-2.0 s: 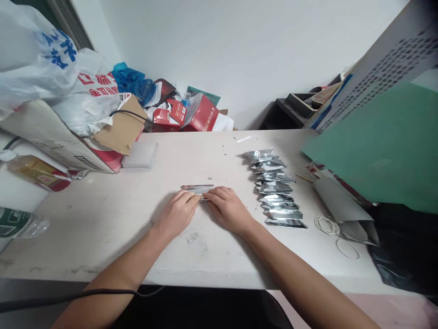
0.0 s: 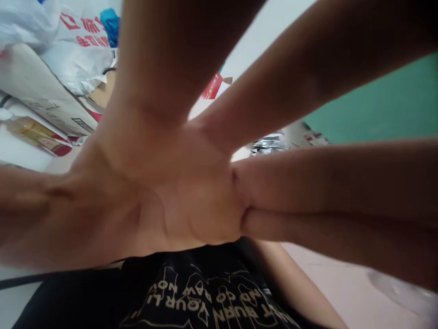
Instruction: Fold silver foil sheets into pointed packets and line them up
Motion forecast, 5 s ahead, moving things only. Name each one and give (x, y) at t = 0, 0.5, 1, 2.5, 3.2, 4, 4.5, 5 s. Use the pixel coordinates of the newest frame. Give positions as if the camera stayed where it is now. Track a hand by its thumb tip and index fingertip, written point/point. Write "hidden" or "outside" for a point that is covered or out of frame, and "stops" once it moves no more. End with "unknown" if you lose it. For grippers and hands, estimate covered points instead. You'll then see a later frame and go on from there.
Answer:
silver foil sheet: hidden hidden (202, 176) (196, 159) (199, 160) (198, 169) (196, 158) (197, 156)

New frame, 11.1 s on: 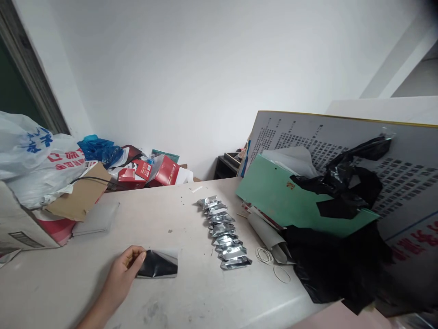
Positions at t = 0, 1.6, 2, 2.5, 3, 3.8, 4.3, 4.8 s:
silver foil sheet: (158, 264) (157, 274) (158, 274) (159, 274) (160, 270) (159, 248) stops
left hand: (147, 251)/(145, 258) (145, 259)/(145, 264) (145, 259)/(144, 264) (146, 260)/(145, 264) (148, 257)/(147, 259) (145, 244)/(143, 246) stops

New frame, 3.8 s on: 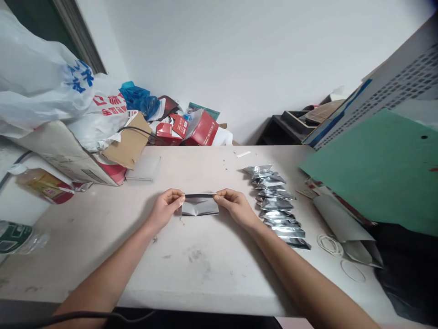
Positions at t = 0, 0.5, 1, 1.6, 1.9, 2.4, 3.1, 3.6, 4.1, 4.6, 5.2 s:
left hand: (187, 198)/(184, 198) (186, 196)/(184, 200) (187, 196)/(184, 200) (185, 196)/(184, 201) (186, 196)/(183, 201) (186, 202)/(185, 203) (187, 206)/(196, 215) (189, 210)/(196, 220) (186, 213)/(197, 219) (183, 216)/(199, 218) (185, 218)/(196, 222)
right hand: (214, 195)/(216, 201) (214, 195)/(215, 201) (215, 194)/(217, 201) (214, 195)/(217, 202) (214, 195)/(217, 202) (216, 199)/(217, 205) (217, 202)/(209, 208) (210, 210)/(202, 215) (213, 220)/(200, 220) (213, 223)/(202, 221) (210, 224)/(201, 222)

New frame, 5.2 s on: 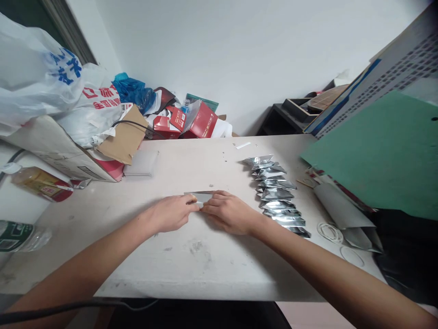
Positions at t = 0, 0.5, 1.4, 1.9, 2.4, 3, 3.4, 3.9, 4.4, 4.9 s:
left hand: (185, 212)/(195, 215) (186, 211)/(199, 212) (195, 220)/(198, 215) (192, 216)/(198, 212) (193, 209)/(194, 212) (192, 214)/(196, 213) (201, 222)/(199, 218) (193, 215)/(197, 212) (183, 219)/(190, 214) (196, 215)/(201, 213)
right hand: (209, 217)/(201, 215) (212, 216)/(199, 213) (211, 220)/(200, 216) (213, 216)/(202, 214) (205, 209)/(205, 213) (211, 214)/(199, 213) (209, 218)/(199, 214) (211, 216)/(202, 212) (224, 217)/(211, 212) (218, 214)/(214, 213)

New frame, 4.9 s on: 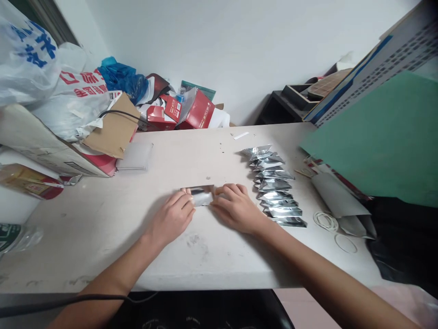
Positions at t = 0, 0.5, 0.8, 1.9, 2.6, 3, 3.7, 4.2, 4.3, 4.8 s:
silver foil sheet: (200, 195) (197, 195) (197, 196) (198, 223) (202, 222) (198, 223) stops
left hand: (192, 209)/(197, 207) (193, 218)/(202, 207) (194, 218)/(201, 209) (189, 232)/(193, 232) (182, 238)/(205, 226) (197, 234)/(208, 225) (196, 236)/(211, 223) stops
right hand: (215, 207)/(211, 206) (211, 218)/(203, 207) (217, 218)/(210, 204) (210, 241)/(201, 225) (214, 222)/(211, 197) (222, 216)/(212, 210) (216, 213)/(217, 217) stops

